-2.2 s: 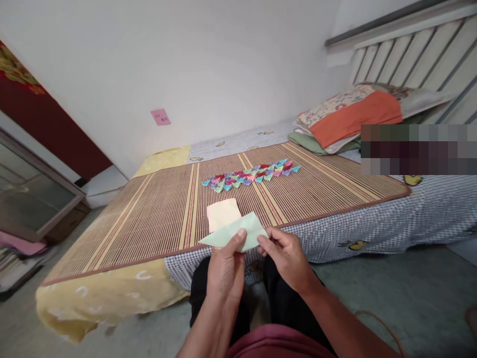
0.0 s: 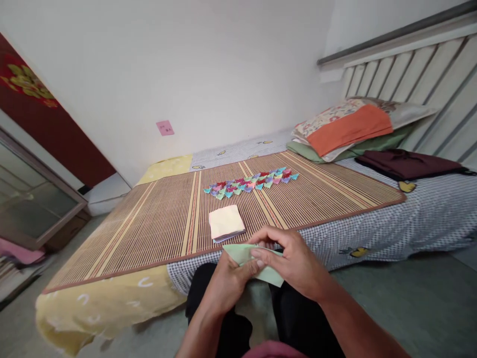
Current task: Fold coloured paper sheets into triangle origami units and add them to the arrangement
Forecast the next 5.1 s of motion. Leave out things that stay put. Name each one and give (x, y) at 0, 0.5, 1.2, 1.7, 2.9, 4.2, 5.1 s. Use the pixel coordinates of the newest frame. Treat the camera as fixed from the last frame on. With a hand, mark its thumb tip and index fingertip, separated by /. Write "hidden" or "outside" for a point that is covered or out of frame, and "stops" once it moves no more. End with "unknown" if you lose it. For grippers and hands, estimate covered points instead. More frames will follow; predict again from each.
light green origami paper: (253, 263) (239, 207) (233, 201) (233, 196) (217, 192) (214, 191) (217, 188)
left hand: (268, 260)/(265, 253) (233, 195)/(234, 202) (233, 200)/(234, 207) (234, 200)/(231, 207) (215, 193)/(213, 194) (215, 192)/(216, 194) (218, 192)/(222, 194)
right hand: (253, 249)/(253, 249) (237, 197)/(240, 203) (229, 192)/(232, 195) (232, 188)/(234, 191) (231, 184)/(230, 187) (230, 189)/(223, 186) (227, 187)/(228, 193)

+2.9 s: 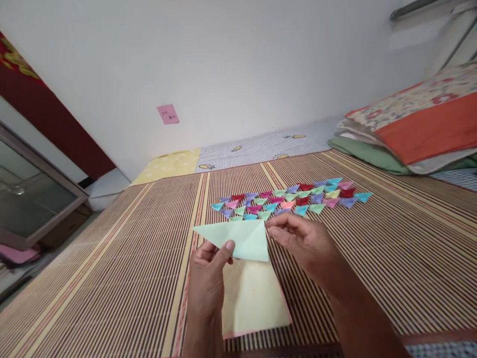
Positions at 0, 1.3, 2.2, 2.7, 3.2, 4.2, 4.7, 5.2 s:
left hand: (234, 240)/(230, 237) (235, 238)/(234, 236) (241, 240)/(248, 243) (245, 238)/(251, 247) (245, 239)/(253, 250) (250, 241)/(255, 247) (246, 240)/(247, 246) (245, 240)/(246, 241)
right hand: (270, 228)/(267, 231) (268, 239)/(252, 232) (261, 237)/(263, 250) (264, 234)/(270, 248) (265, 233)/(268, 248) (261, 234)/(269, 241) (263, 227)/(269, 231) (265, 225)/(270, 217)

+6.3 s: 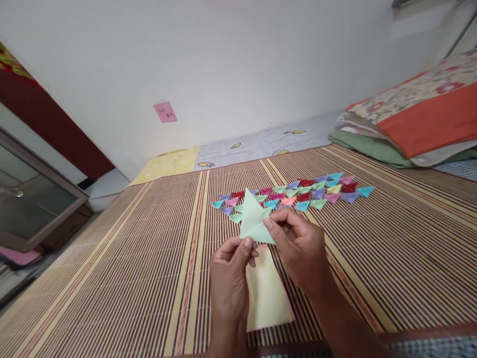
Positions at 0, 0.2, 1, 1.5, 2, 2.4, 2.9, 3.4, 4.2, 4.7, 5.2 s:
light green origami paper: (255, 220) (254, 223) (250, 233) (256, 231) (270, 240) (269, 248) (276, 251) (272, 260) (272, 253) (260, 247) (261, 241)
left hand: (255, 238)/(253, 243) (250, 238)/(249, 244) (248, 237)/(251, 247) (247, 238)/(245, 239) (258, 239)/(261, 251) (256, 240)/(256, 257) (265, 244)/(262, 253) (262, 246)/(261, 253) (257, 241)/(255, 255) (247, 236)/(249, 248) (249, 234)/(250, 247)
right hand: (267, 220)/(269, 229) (265, 220)/(267, 231) (256, 232)/(260, 242) (259, 226)/(266, 238) (272, 217)/(284, 238) (285, 205)/(271, 210) (278, 219)/(268, 218) (276, 223)/(273, 230) (280, 213)/(276, 226) (260, 237)/(256, 237) (265, 237)/(272, 249)

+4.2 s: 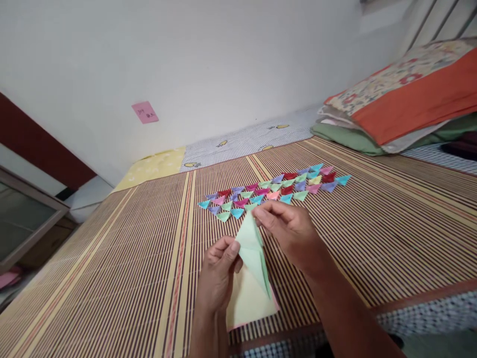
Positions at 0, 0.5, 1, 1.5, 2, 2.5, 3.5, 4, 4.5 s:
light green origami paper: (252, 251) (240, 246) (242, 240) (236, 246) (237, 251) (242, 253) stops
left hand: (238, 240)/(238, 254) (228, 236)/(232, 247) (230, 234)/(232, 246) (225, 230)/(237, 231) (226, 230)/(235, 235) (232, 234)/(237, 236) (236, 235)/(241, 234) (233, 236)/(239, 233) (232, 237)/(239, 238)
right hand: (256, 211)/(254, 223) (239, 236)/(236, 237) (246, 235)/(251, 247) (234, 230)/(234, 242) (236, 235)/(231, 240) (234, 240)/(225, 238) stops

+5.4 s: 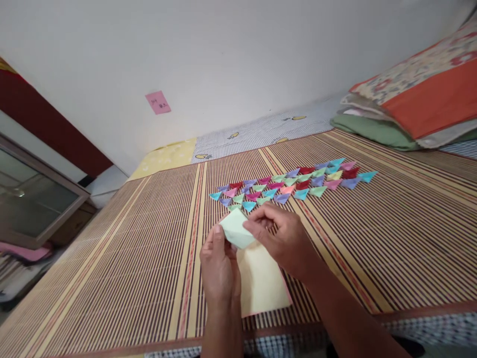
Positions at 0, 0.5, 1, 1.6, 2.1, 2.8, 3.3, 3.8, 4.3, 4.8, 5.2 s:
light green origami paper: (238, 229) (236, 229) (241, 236) (253, 235) (245, 232) (249, 233) (241, 222) (251, 237) (254, 230) (253, 225) (252, 229)
left hand: (223, 221)/(227, 219) (228, 223)/(224, 213) (235, 226)/(233, 222) (244, 228)/(246, 230) (235, 225)/(234, 228) (234, 224)/(241, 225) (233, 226)/(229, 227) (243, 229)/(240, 234) (244, 230)/(239, 231) (252, 233)/(244, 229) (244, 232)/(245, 237)
right hand: (247, 221)/(254, 230) (251, 220)/(254, 232) (253, 231)/(261, 241) (262, 224)/(261, 224) (253, 226)/(260, 228) (252, 223)/(256, 209) (252, 220)/(263, 226) (256, 217)/(253, 221) (260, 208)/(258, 213) (260, 205)/(258, 211) (257, 211)/(256, 211)

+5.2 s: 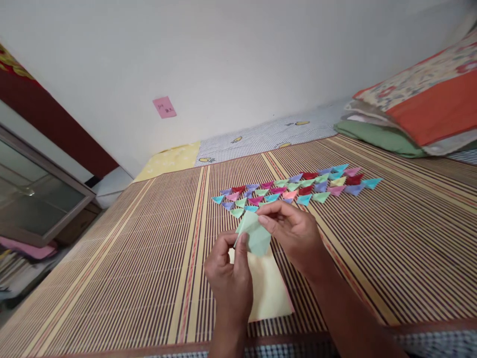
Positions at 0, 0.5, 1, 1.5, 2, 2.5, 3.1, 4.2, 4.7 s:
light green origami paper: (254, 234) (257, 236) (254, 235) (250, 232) (253, 237) (253, 241) (257, 239) (235, 227) (235, 229)
left hand: (246, 237)/(247, 241) (246, 235)/(249, 242) (244, 235)/(244, 239) (234, 234)/(235, 238) (235, 234)/(234, 239) (236, 234)/(232, 242) (242, 231)/(242, 230) (228, 231)/(225, 222) (227, 230)/(226, 222)
right hand: (259, 216)/(258, 216) (260, 216)/(263, 219) (261, 221)/(264, 220) (258, 222)/(262, 228) (259, 220)/(262, 229) (258, 221)/(263, 229) (258, 221)/(263, 224) (245, 235)/(241, 224) (249, 235)/(245, 235)

